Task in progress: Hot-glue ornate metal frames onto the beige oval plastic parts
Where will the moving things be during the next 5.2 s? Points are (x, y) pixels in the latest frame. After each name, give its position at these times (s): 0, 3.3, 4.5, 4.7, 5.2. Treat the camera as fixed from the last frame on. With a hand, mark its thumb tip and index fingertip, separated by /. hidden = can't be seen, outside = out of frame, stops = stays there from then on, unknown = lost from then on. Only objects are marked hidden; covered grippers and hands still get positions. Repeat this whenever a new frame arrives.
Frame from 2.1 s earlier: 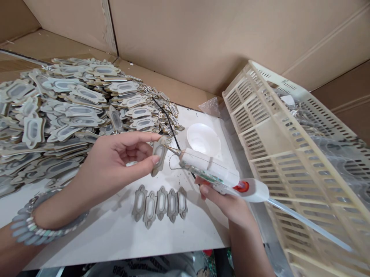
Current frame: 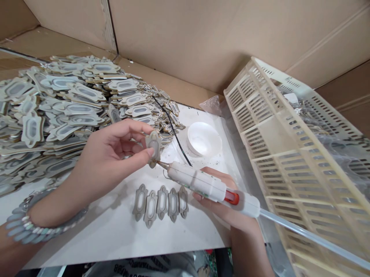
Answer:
white hot glue gun: (209, 189) (243, 166) (209, 191) (207, 191) (210, 184)
beige oval part with ornate frame: (140, 202) hidden (151, 149) stops
right hand: (192, 193)/(202, 198) (214, 171)/(214, 177) (198, 184)/(191, 185) (198, 184)/(190, 185) (199, 179)/(198, 186)

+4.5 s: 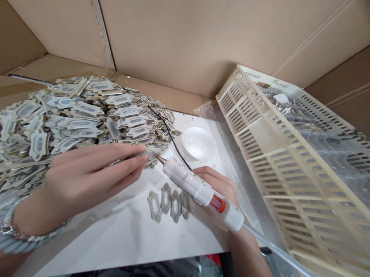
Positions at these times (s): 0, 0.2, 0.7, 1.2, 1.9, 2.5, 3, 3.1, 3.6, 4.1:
white hot glue gun: (202, 193) (201, 193) (204, 186) (217, 173) (216, 174) (230, 168) (200, 200) stops
beige oval part with ornate frame: (142, 155) (142, 156) (142, 154) (177, 189) (194, 200) (167, 181) (144, 152) stops
left hand: (127, 170)/(143, 165) (132, 169)/(144, 167) (129, 170)/(143, 162) (173, 190)/(176, 182) (182, 227)/(206, 225) (160, 180)/(177, 174) (142, 155)/(148, 145) (140, 155)/(146, 147) (143, 160)/(147, 157) (140, 161)/(145, 160)
right hand: (192, 187)/(185, 188) (192, 187)/(185, 188) (194, 182)/(192, 189) (187, 198)/(180, 183) (202, 206)/(189, 191) (209, 180)/(201, 185) (189, 190)/(182, 195) (190, 189)/(180, 192) (190, 189)/(181, 192) (192, 189)/(185, 196)

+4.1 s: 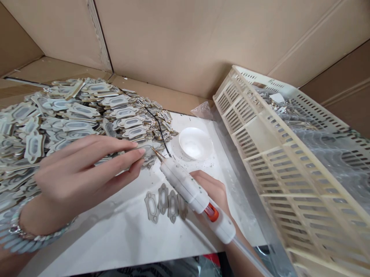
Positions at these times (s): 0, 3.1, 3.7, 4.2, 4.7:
white hot glue gun: (195, 197) (207, 191) (191, 197) (190, 197) (195, 188)
beige oval part with ornate frame: (151, 207) (135, 158) stops
left hand: (135, 162)/(140, 160) (119, 163)/(139, 162) unknown

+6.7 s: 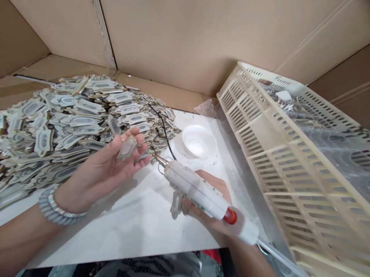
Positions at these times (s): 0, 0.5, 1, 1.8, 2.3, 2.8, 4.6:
white hot glue gun: (208, 200) (189, 208) (184, 207) (183, 206) (184, 206) (186, 204) (257, 188)
beige oval part with ornate frame: (127, 148) (133, 160) (132, 163) (132, 164) (132, 163) (132, 164) (69, 76)
left hand: (125, 135)/(136, 133) (135, 143)/(143, 144) (135, 145)/(143, 149) (137, 145)/(143, 149) (143, 143)/(141, 150) (137, 148)/(140, 150) (72, 73)/(85, 65)
right hand: (182, 196)/(183, 196) (180, 193)/(171, 195) (180, 190)/(172, 195) (180, 189)/(173, 195) (182, 187)/(175, 195) (183, 186)/(175, 194) (216, 170)/(217, 186)

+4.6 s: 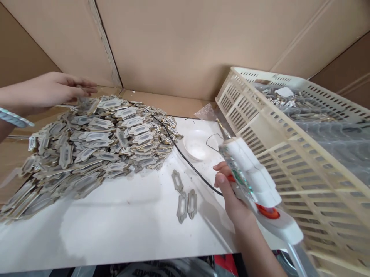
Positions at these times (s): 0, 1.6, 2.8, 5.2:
white hot glue gun: (256, 187) (245, 186) (193, 209) (213, 192)
beige oval part with ornate frame: (177, 182) (171, 180) (142, 161) (172, 185)
left hand: (88, 98)/(98, 90) (168, 176)/(174, 174) (138, 172)/(141, 168) (167, 192)/(171, 176)
right hand: (215, 171)/(219, 187) (208, 174)/(213, 189) (189, 187)/(181, 193) (175, 195)/(179, 189)

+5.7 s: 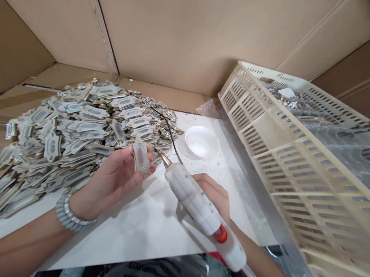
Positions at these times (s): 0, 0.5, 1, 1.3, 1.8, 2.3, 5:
white hot glue gun: (202, 212) (190, 208) (189, 206) (190, 207) (191, 205) (203, 195) (199, 195)
beige oval part with ornate frame: (141, 156) (145, 159) (145, 160) (145, 161) (145, 161) (150, 165) hidden
beige oval part with ornate frame: (180, 210) (180, 210) (180, 210) (180, 210) (180, 210) (180, 210) (148, 151)
left hand: (138, 148)/(149, 149) (142, 151)/(153, 154) (144, 152)/(154, 156) (144, 152)/(153, 155) (144, 152)/(153, 156) (152, 157)/(159, 159) (141, 157)/(146, 154)
right hand: (187, 192)/(181, 197) (190, 187)/(180, 196) (190, 186)/(181, 195) (190, 187)/(181, 196) (192, 186)/(182, 196) (192, 186)/(190, 193) (192, 187)/(188, 193)

